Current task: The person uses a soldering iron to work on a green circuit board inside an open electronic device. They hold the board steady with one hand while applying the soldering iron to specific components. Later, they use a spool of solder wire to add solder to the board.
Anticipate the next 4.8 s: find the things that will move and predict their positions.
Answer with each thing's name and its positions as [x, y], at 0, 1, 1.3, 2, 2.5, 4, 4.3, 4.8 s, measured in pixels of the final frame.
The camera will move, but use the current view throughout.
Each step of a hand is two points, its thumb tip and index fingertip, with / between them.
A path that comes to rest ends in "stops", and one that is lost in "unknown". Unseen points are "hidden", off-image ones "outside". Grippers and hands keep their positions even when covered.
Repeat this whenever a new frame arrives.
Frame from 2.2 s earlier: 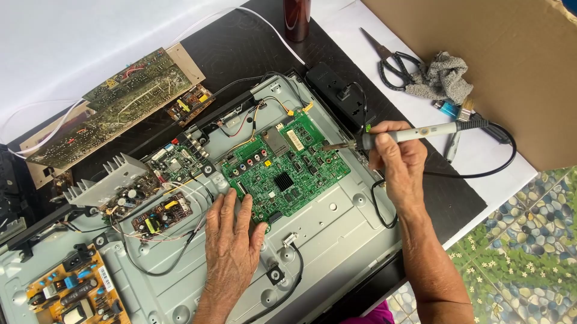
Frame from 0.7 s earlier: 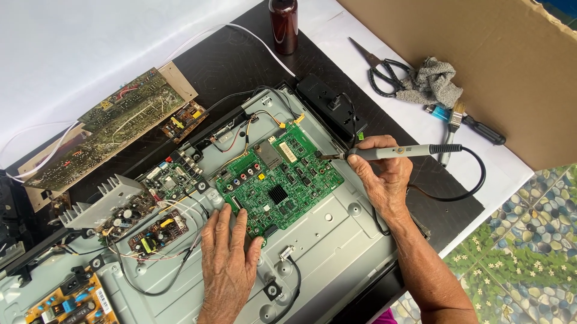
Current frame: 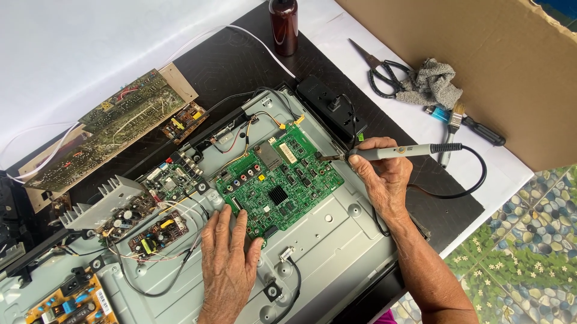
gray soldering iron: [394, 152] [397, 152] [398, 152] [398, 152] [401, 152] [388, 153] [387, 154] [380, 144]
right hand: [353, 156]/[359, 155] [355, 156]/[361, 159] [356, 156]/[361, 158] [357, 156]/[362, 159] [360, 155]/[362, 160] [348, 162]/[352, 156] [346, 162]/[351, 155] [339, 151]/[345, 142]

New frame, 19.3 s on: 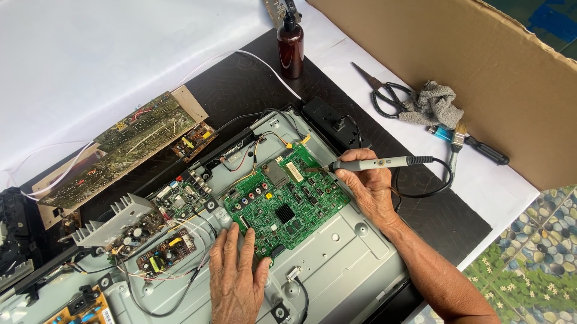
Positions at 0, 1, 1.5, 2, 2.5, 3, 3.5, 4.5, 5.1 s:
gray soldering iron: [372, 164] [370, 164] [364, 152] [359, 142] stops
right hand: [339, 172]/[342, 159] [338, 172]/[341, 159] [331, 161]/[335, 154] [331, 149]/[331, 152] [330, 147]/[330, 151] [329, 148]/[330, 148] stops

